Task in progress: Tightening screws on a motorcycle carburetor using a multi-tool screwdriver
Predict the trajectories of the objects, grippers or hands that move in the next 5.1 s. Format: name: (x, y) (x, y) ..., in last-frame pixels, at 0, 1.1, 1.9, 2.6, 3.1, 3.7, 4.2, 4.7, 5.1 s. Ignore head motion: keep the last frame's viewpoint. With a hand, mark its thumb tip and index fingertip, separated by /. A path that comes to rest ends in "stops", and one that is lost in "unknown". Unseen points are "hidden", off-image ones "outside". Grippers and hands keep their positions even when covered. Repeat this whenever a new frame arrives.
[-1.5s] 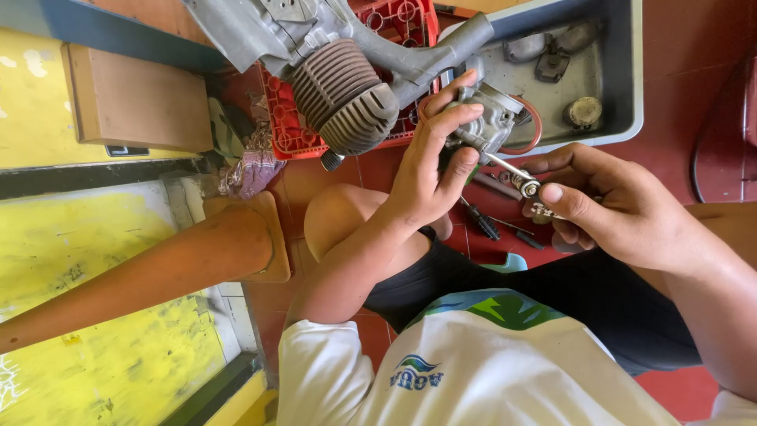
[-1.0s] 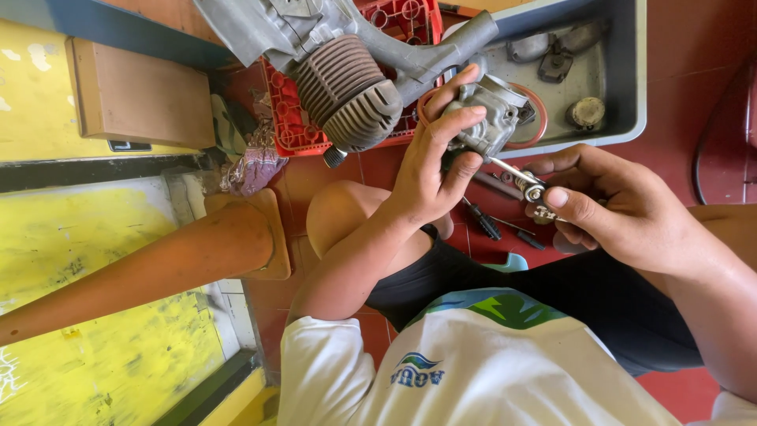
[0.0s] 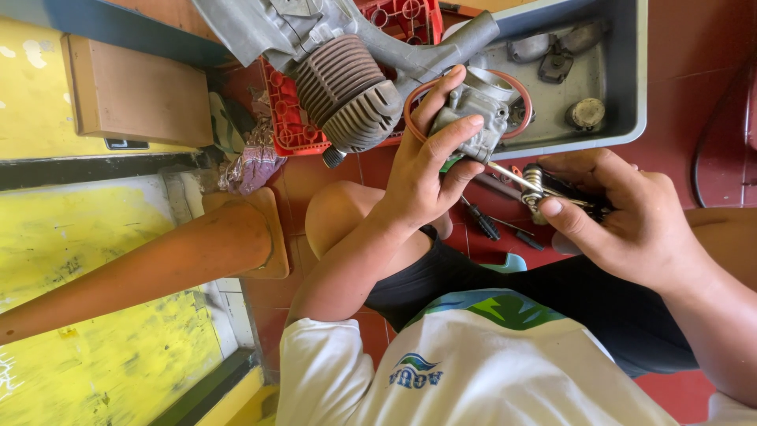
grey metal carburetor with green cap and red hose: (474, 116) (477, 118) (478, 118) (479, 118) (485, 116) (485, 107) (485, 111) (486, 110) (494, 112)
folding multi-tool screwdriver: (552, 195) (541, 204) (563, 172) (564, 181) (565, 183) (544, 164) (548, 181) (562, 187) (571, 192)
left hand: (478, 167)/(477, 120) (481, 165)/(482, 122) (505, 153)/(481, 105) (506, 157)/(482, 107) (509, 156)/(487, 104) (509, 148)/(488, 98) (514, 152)/(493, 101) (519, 153)/(499, 102) (520, 157)/(502, 106)
right hand: (547, 206)/(551, 168) (556, 203)/(543, 183) (550, 164)/(571, 146) (539, 204)/(570, 152) (538, 187)/(575, 155) (558, 173)/(542, 158) (548, 206)/(527, 163) (547, 213)/(553, 153) (558, 218)/(556, 159)

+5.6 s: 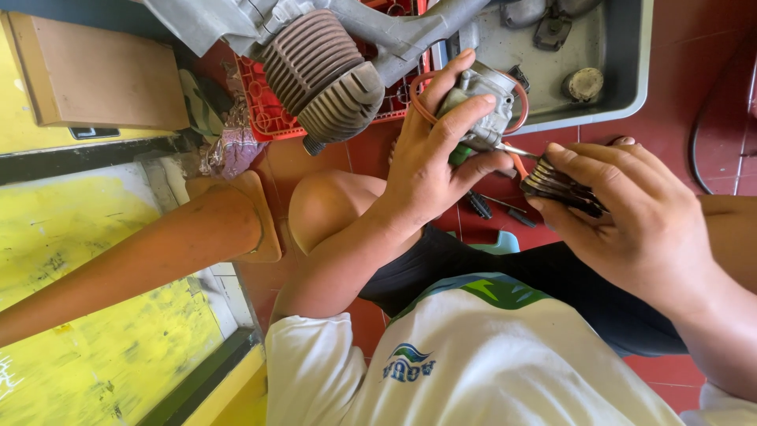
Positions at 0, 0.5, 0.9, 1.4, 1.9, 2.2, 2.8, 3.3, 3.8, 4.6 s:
grey metal carburetor with green cap and red hose: (480, 108) (486, 117) (493, 120) (502, 142) (484, 117) (486, 111) (484, 110) (482, 110) (486, 122) (486, 109)
folding multi-tool screwdriver: (557, 187) (539, 179) (533, 193) (545, 213) (547, 193) (546, 184) (573, 176) (583, 163) (566, 186) (567, 177)
left hand: (516, 161)/(490, 101) (506, 167)/(488, 116) (503, 176)/(497, 119) (528, 193)/(520, 142) (515, 165)/(503, 114) (514, 148)/(502, 100) (514, 150)/(500, 100) (510, 141)/(497, 100) (508, 155)/(495, 112) (516, 148)/(500, 97)
right hand: (536, 195)/(559, 155) (533, 188)/(549, 173) (537, 204)/(534, 177) (521, 226)/(530, 188) (526, 199)/(525, 151) (529, 193)/(525, 138) (545, 192)/(566, 111) (562, 149)/(564, 137) (539, 179)/(548, 165) (538, 167)/(546, 151)

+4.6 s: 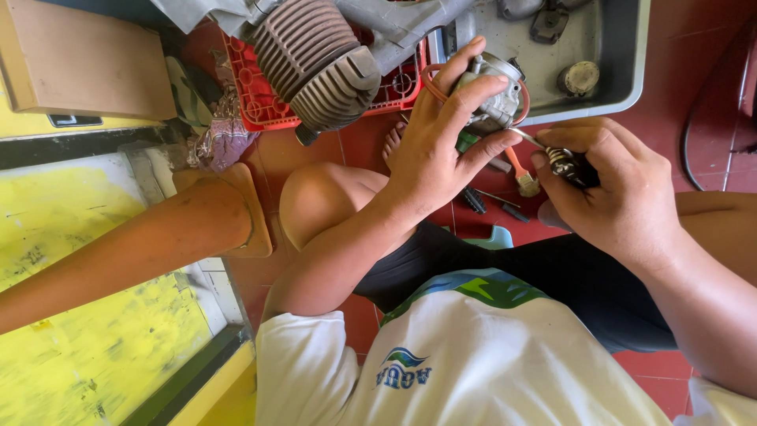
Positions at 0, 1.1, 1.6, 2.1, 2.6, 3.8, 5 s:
grey metal carburetor with green cap and red hose: (488, 95) (488, 95) (487, 97) (485, 95) (471, 99) (480, 103) (483, 97)
folding multi-tool screwdriver: (569, 166) (572, 169) (566, 173) (581, 157) (553, 174) (545, 170) (569, 154)
left hand: (518, 136)/(503, 82) (518, 133)/(504, 84) (517, 134)/(502, 84) (508, 135)/(491, 79) (495, 137)/(479, 85) (507, 134)/(491, 89) (507, 126)/(497, 82)
right hand: (539, 156)/(548, 139) (535, 189)/(541, 131) (554, 202)/(564, 103) (564, 183)/(565, 112) (540, 196)/(530, 135) (521, 166)/(540, 136) (560, 152)/(569, 132)

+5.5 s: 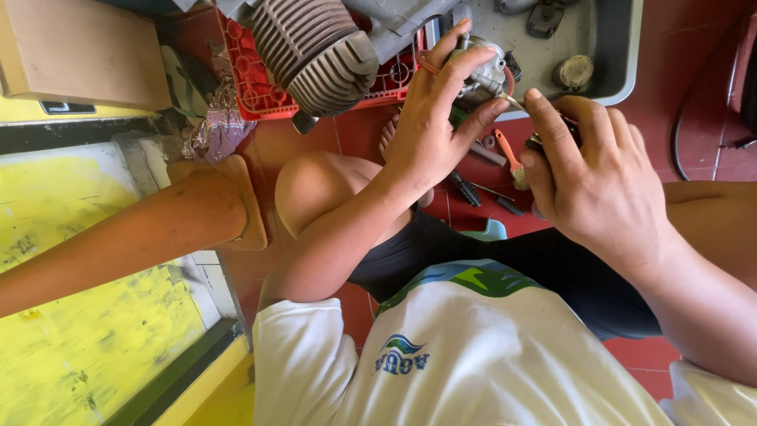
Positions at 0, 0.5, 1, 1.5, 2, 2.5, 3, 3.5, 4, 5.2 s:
grey metal carburetor with green cap and red hose: (478, 71) (501, 86) (499, 87) (499, 88) (500, 86) (500, 86) (499, 86) (497, 86) (498, 85) (511, 111)
folding multi-tool screwdriver: (546, 136) (588, 115) (583, 119) (582, 116) (583, 119) (598, 116) (589, 114) (589, 116) (586, 126) (610, 138)
left hand: (504, 103)/(491, 54) (518, 120)/(518, 71) (515, 120)/(517, 75) (514, 121)/(516, 76) (516, 123)/(518, 76) (517, 120)/(518, 77) (513, 118)/(518, 75) (512, 117)/(513, 74) (510, 120)/(514, 75) (530, 143)/(535, 104)
right hand: (529, 147)/(533, 94) (531, 112)/(557, 97) (529, 112)/(557, 96) (531, 108)/(568, 91) (539, 108)/(561, 86) (536, 116)/(576, 80) (530, 118)/(562, 85) (531, 117)/(565, 86) (518, 124)/(564, 92) (589, 116)/(582, 91)

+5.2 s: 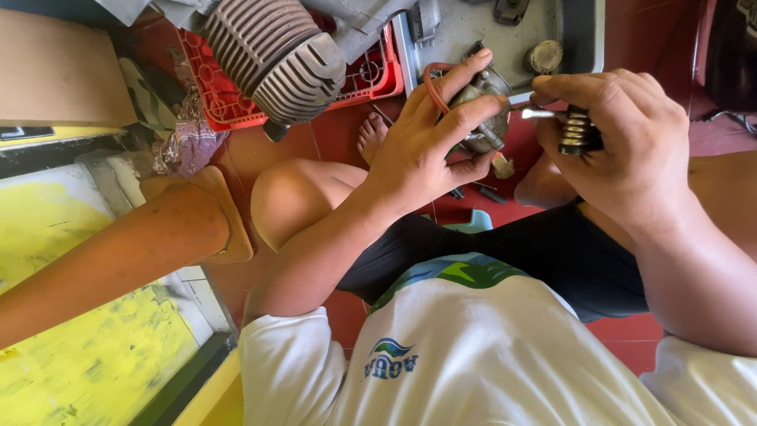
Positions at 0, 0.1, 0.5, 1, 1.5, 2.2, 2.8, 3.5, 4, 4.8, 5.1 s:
grey metal carburetor with green cap and red hose: (478, 110) (479, 111) (487, 114) (473, 98) (467, 37) (539, 19) (539, 32) (523, 59) outside outside (478, 48)
folding multi-tool screwdriver: (576, 130) (572, 134) (558, 146) (636, 124) (673, 57) outside outside (729, 71) (639, 42) (618, 64) (738, 54)
small brass screw: hidden hidden hidden (554, 109) (571, 26) outside outside outside (561, 2) (538, 29) (631, 2)
left hand: (500, 140)/(500, 102) (496, 138)/(505, 102) (497, 144)/(509, 102) (482, 127)/(470, 59) (388, 27)/outside (462, 1)/outside (536, 167)/outside (542, 147)/outside (406, 37)/outside (368, 36)/outside (485, 126)/outside
right hand: (555, 109)/(545, 86) (551, 116)/(545, 86) (541, 127)/(537, 86) (564, 105)/(604, 77) (589, 22)/(650, 5) outside outside (723, 9)/(740, 16) (580, 12)/(628, 2) (555, 36)/(598, 24) (641, 19)/(725, 2)

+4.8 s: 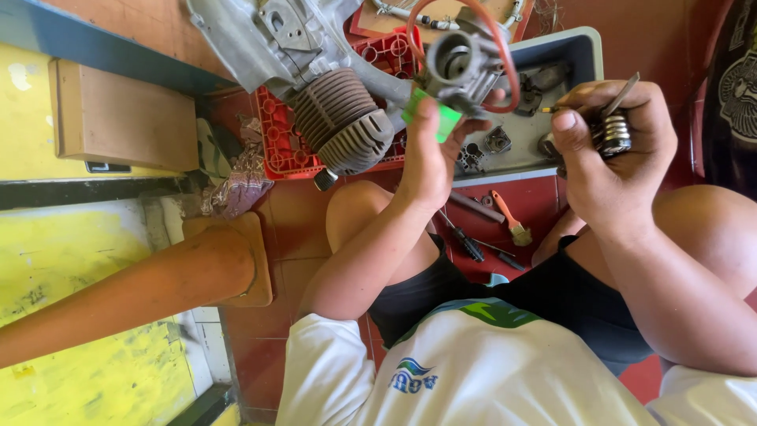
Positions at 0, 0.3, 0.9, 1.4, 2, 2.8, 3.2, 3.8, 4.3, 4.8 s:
grey metal carburetor with green cap and red hose: (461, 69) (508, 117) (526, 134) (521, 139) (504, 139) stops
folding multi-tool screwdriver: (609, 134) (691, 130) (647, 166) (640, 182) (628, 179) (620, 194) (600, 189) (590, 205) (597, 172) (578, 176)
small brass screw: (550, 109) (614, 96) (575, 139) (559, 145) (552, 150) (556, 155) (543, 153) (546, 162) (534, 143) hidden
left hand: (431, 105)/(462, 68) (512, 172)/(458, 73) (523, 186)/(483, 92) (537, 197)/(497, 111) (536, 206)/(499, 136) (515, 171)/(507, 137) (529, 191)/(502, 127) (517, 195)/(506, 126) (506, 189)/(494, 106) (508, 193)/(506, 116)
right hand: (562, 114)/(592, 108) (622, 106)/(677, 98) (569, 151)/(624, 132) (569, 152)/(606, 146) (567, 150)/(607, 143) (585, 162)/(612, 156) (558, 162)/(582, 145) (578, 160)/(574, 153) (559, 138)/(565, 133) (560, 153)/(550, 141)

